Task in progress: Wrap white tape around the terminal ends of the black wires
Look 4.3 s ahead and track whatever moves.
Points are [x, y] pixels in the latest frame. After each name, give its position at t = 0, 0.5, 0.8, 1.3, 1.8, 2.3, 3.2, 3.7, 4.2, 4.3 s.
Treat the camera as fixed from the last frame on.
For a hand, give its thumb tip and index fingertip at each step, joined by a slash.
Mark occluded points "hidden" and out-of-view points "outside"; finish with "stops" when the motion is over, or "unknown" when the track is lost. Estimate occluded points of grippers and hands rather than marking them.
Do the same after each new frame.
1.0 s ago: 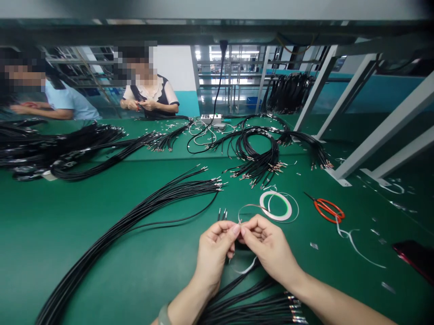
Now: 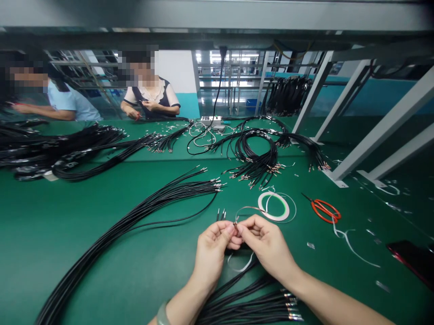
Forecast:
white tape strip: [237, 220] [237, 221] [237, 222] [238, 226] [260, 223] [257, 230] [267, 222] [267, 232] [270, 240] [271, 240]
black wire with metal terminal: [235, 226] [235, 227] [234, 229] [235, 236] [252, 250] [251, 247] [248, 248] stops
left hand: [237, 226]/[236, 227] [236, 225]/[238, 232] [235, 225]/[238, 238] [237, 232]/[240, 244] [251, 255]/[257, 264] [246, 258]/[254, 248] [246, 250]/[251, 262] [246, 254]/[250, 254] stops
right hand: [240, 228]/[238, 232] [241, 226]/[239, 231] [240, 227]/[237, 230] [241, 234]/[239, 234] [268, 229]/[262, 226] [263, 234]/[259, 228] [270, 228]/[265, 217] [264, 240]/[264, 221] [259, 248]/[264, 228] [258, 249]/[263, 229]

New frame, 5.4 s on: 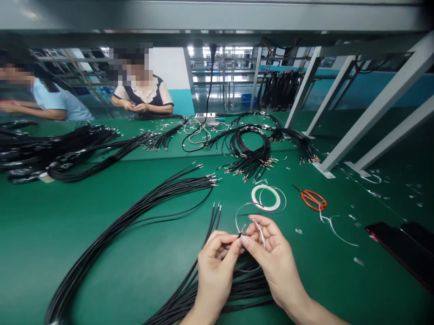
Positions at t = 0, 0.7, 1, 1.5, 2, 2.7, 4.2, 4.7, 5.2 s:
white tape strip: [259, 228] [262, 229] [263, 229] [261, 226] [256, 223] [253, 225] [259, 204] [244, 227] [246, 220]
black wire with metal terminal: [239, 236] [241, 236] [241, 235] [241, 235] [238, 235] [240, 238] [267, 310] hidden hidden
left hand: [242, 242]/[242, 242] [242, 245]/[243, 244] [241, 241]/[242, 241] [242, 240]/[243, 243] [241, 239]/[242, 244] [242, 239]/[244, 252] [260, 294]/[265, 292] [238, 227]/[242, 225] [227, 234]/[227, 231]
right hand: [247, 237]/[252, 218] [248, 233]/[256, 221] [247, 234]/[256, 221] [248, 230]/[254, 217] [250, 226]/[252, 215] [245, 229]/[248, 214] [266, 210]/[263, 210] [247, 230]/[243, 227] [250, 222]/[245, 225]

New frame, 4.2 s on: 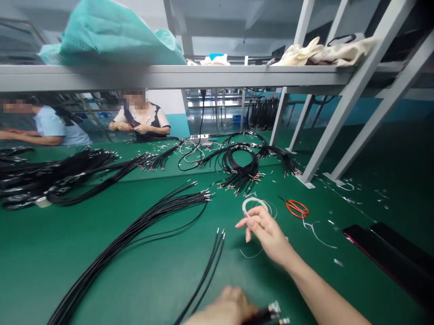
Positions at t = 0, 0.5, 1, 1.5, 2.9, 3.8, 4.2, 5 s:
white tape strip: [245, 213] [234, 235] [237, 230] [233, 233] [233, 231] [233, 240] stops
black wire with metal terminal: hidden hidden [222, 243] [229, 243] [231, 242] stops
left hand: [251, 298]/[255, 296] [229, 236]/[233, 233] [221, 245]/[222, 243] [232, 246]/[228, 251] [234, 245]/[234, 249] [230, 248]/[231, 244] [231, 250]/[234, 245] [231, 250]/[236, 240]
right hand: [250, 218]/[249, 218] [237, 237]/[234, 236] [240, 231]/[236, 235] [240, 230]/[237, 233] [237, 237]/[233, 239] [234, 243]/[237, 250] stops

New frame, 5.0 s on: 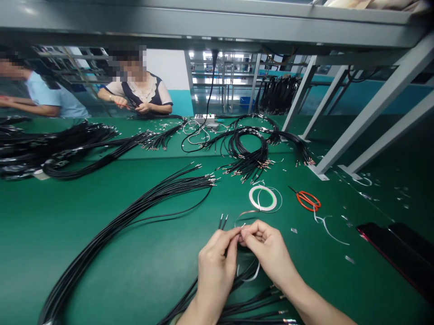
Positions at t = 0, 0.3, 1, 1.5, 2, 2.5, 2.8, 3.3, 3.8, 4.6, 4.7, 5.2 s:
white tape strip: [241, 229] [240, 229] [237, 225] [236, 230] [239, 232] [236, 230] [236, 230] [237, 229] [238, 231] [245, 221] stops
black wire with metal terminal: [239, 232] [238, 232] [234, 228] [232, 227] [234, 228] [231, 229] [232, 228] [234, 230] [235, 232] [239, 232] stops
left hand: [237, 240]/[243, 229] [239, 236]/[240, 231] [237, 228]/[234, 230] [236, 230]/[232, 227] [235, 229]/[234, 230] [237, 233]/[231, 232] [236, 231]/[233, 232] [236, 232]/[236, 235] [236, 233]/[237, 245] [240, 235]/[240, 242] [241, 236]/[240, 239] [241, 239]/[239, 238]
right hand: [241, 232]/[245, 238] [239, 230]/[242, 238] [242, 230]/[240, 226] [242, 230]/[237, 233] [242, 230]/[240, 237] [241, 231]/[235, 230] [241, 231]/[237, 235] [242, 231]/[238, 236] [241, 232]/[238, 238] [250, 217]/[247, 220] [251, 215]/[249, 219] [244, 222]/[248, 221]

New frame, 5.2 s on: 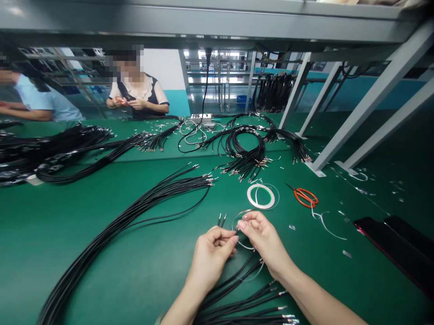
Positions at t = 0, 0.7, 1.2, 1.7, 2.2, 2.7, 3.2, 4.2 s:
white tape strip: [241, 219] [241, 220] [245, 218] [249, 222] [248, 213] [245, 217] [236, 231] [240, 222]
black wire with metal terminal: [237, 233] [236, 233] [235, 235] [236, 234] [243, 240] [250, 254] [233, 273] [233, 273]
left hand: [240, 238]/[238, 237] [241, 237]/[236, 237] [236, 235]/[236, 238] [237, 233]/[238, 242] [244, 241]/[248, 253] [251, 257]/[252, 253] [229, 235]/[234, 232] [217, 231]/[218, 236]
right hand: [242, 221]/[246, 220] [241, 226]/[246, 221] [244, 220]/[244, 216] [239, 228]/[245, 214] [252, 217]/[249, 205] [250, 219]/[247, 221] [239, 233]/[233, 233] [245, 219]/[242, 225]

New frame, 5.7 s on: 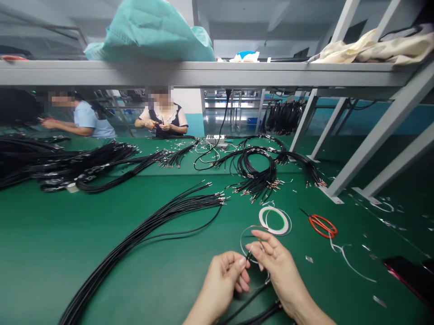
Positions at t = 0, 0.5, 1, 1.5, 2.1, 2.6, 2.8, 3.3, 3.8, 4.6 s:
white tape strip: [258, 242] [252, 246] [246, 247] stops
black wire with metal terminal: [247, 257] [244, 254] [241, 244] [245, 251] [248, 251] [248, 251] [248, 253] [249, 250] [244, 247] [245, 247]
left hand: [250, 255]/[249, 269] [249, 255]/[248, 265] [240, 254]/[245, 243] [243, 259]/[245, 256] [245, 260]/[254, 254] [245, 259]/[252, 249] [245, 259]/[250, 249] [249, 252]/[248, 255] [242, 252]/[244, 251] [246, 251]/[244, 256]
right hand: [252, 244]/[252, 233] [248, 251]/[251, 237] [255, 247]/[253, 255] [252, 254]/[254, 264] [252, 252]/[254, 262] [251, 252]/[254, 262] [251, 252]/[253, 260] [250, 254]/[252, 264] [249, 252]/[245, 254] [252, 250]/[250, 260]

